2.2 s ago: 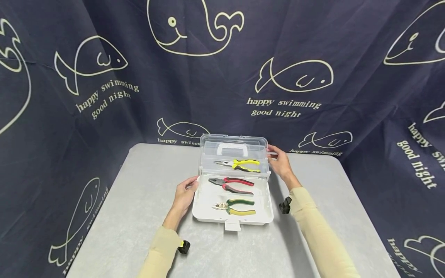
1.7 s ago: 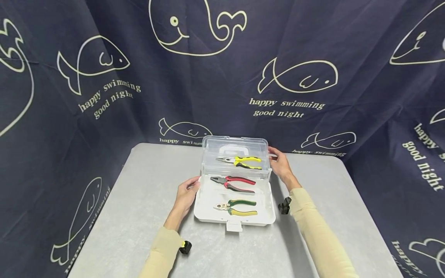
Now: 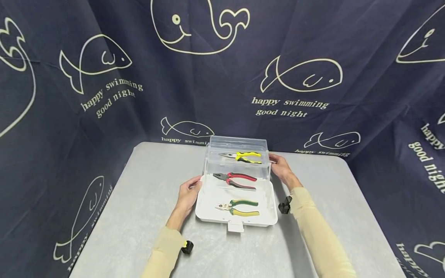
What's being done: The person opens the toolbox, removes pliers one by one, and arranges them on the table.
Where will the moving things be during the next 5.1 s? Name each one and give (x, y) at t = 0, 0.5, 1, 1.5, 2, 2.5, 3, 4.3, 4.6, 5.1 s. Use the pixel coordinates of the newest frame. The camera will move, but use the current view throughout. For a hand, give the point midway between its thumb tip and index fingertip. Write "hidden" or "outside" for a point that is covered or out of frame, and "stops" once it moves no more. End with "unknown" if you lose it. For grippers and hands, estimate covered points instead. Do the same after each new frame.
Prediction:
right hand: (272, 159) (274, 160) (276, 156) (278, 150) (272, 146) (265, 147) (258, 150) (248, 157) stops

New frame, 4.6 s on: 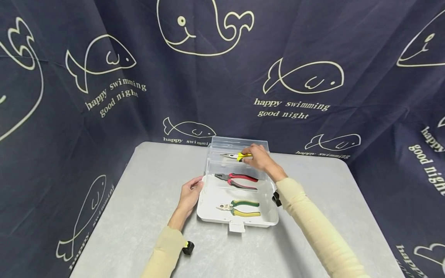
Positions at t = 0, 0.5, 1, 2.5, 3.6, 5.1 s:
yellow and black needle-nose pliers: (241, 157) (241, 156) (241, 157) (242, 152) (260, 143) (287, 156)
right hand: (246, 157) (246, 158) (247, 159) (244, 154) (262, 141) (289, 155)

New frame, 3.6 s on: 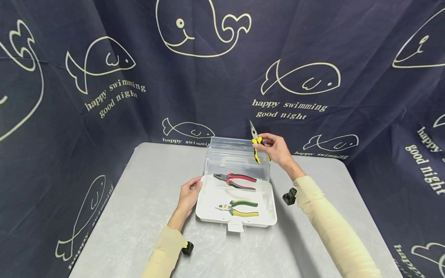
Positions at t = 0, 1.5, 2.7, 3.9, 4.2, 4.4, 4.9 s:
yellow and black needle-nose pliers: (259, 143) (284, 156) (288, 179) (289, 189) stops
right hand: (260, 142) (287, 155) (293, 178) (293, 190) (292, 191) stops

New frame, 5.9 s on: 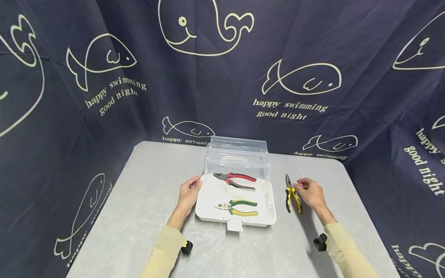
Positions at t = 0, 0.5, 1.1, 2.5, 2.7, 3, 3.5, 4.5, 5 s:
right hand: (301, 184) (298, 178) (294, 173) (275, 169) (270, 170) (264, 171) (257, 172) (248, 175) (243, 177)

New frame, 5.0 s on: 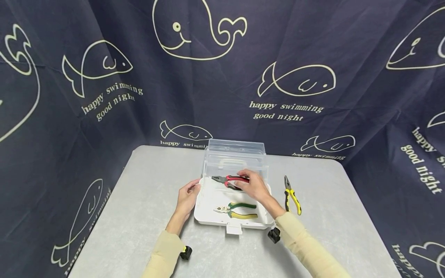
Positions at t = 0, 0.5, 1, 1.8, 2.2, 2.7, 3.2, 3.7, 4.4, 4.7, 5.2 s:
red and black combination pliers: (231, 181) (231, 182) (231, 181) (230, 181) (230, 181) (230, 181) (232, 180) (235, 177) (242, 171) (248, 168) (255, 167)
right hand: (241, 179) (238, 181) (235, 182) (232, 184) (232, 185) (231, 185) (232, 186) (234, 181) (242, 173) (247, 168) (255, 165)

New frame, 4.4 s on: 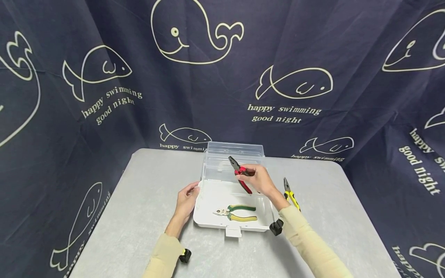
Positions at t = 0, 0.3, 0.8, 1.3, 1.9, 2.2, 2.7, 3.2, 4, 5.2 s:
red and black combination pliers: (241, 173) (247, 170) (254, 169) (261, 170) (272, 172) (276, 173) (283, 177) (290, 180) (300, 185) (306, 193)
right hand: (241, 175) (246, 170) (254, 167) (262, 166) (274, 168) (277, 170) (284, 174) (292, 178) (304, 183) (309, 188)

